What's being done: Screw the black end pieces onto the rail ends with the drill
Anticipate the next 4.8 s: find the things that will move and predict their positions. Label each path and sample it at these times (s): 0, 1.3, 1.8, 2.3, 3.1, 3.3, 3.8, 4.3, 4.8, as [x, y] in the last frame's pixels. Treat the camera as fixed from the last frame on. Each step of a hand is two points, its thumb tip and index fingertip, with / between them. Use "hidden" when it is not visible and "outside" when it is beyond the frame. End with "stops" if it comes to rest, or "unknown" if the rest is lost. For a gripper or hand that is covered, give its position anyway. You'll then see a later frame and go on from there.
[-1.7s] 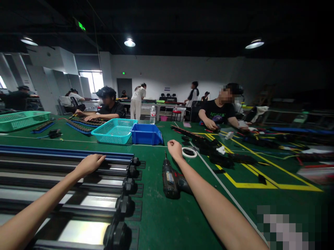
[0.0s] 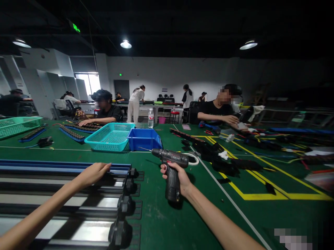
black cordless drill: [173, 165] [171, 173] stops
left hand: [112, 165]/[108, 174] [127, 167]/[123, 177] [125, 166]/[121, 175] [130, 166]/[126, 174] [128, 167]/[128, 172] [127, 165]/[126, 172] [127, 165]/[122, 176] [135, 173]/[132, 177] [131, 166]/[128, 169]

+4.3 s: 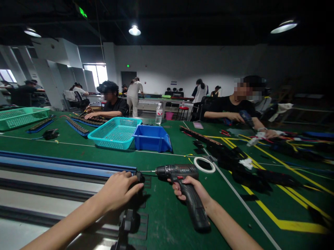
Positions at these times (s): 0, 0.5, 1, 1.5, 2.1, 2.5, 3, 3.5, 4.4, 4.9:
left hand: [142, 185]/[137, 186] [136, 174]/[133, 176] [128, 172]/[122, 181] [129, 173]/[120, 184] stops

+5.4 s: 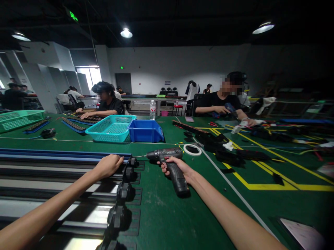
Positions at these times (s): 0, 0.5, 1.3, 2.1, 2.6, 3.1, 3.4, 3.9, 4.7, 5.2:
black cordless drill: [169, 160] [174, 159] [163, 171] [164, 172] [164, 172] [164, 172] [164, 172] [164, 172] [163, 172] [162, 170]
right hand: [167, 161]/[160, 162] [172, 161]/[167, 162] [171, 174]/[162, 157] [193, 159]/[194, 158] [166, 141]/[167, 142] [157, 143]/[157, 144] [157, 143]/[157, 144] [158, 144]/[157, 144] [176, 188]/[165, 161] [171, 176]/[166, 158]

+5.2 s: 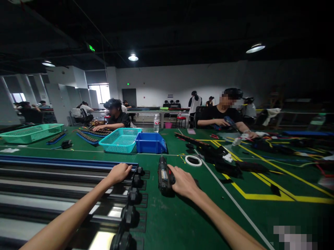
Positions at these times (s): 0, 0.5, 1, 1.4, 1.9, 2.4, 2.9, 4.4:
black cordless drill: [165, 178] [182, 169] [180, 179] [178, 179] [176, 178] stops
right hand: [173, 182]/[168, 166] [179, 171]/[174, 173] [178, 176]/[170, 176] [176, 177]/[168, 178] [175, 177]/[169, 179] [173, 179]/[167, 180] stops

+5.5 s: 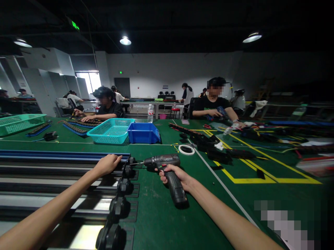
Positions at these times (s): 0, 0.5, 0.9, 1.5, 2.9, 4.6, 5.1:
black cordless drill: [167, 167] [167, 167] [167, 167] [166, 167] [175, 156] [163, 179] [163, 179]
right hand: [166, 170]/[159, 169] [165, 170]/[159, 170] [165, 170]/[159, 169] [165, 169]/[159, 169] [168, 163]/[167, 159] unknown

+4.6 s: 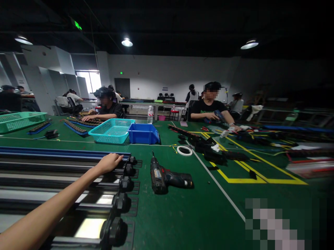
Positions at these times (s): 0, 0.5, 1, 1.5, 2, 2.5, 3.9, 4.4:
black plastic end piece: hidden hidden hidden [155, 214] [153, 218] [171, 150] [175, 152] [175, 152]

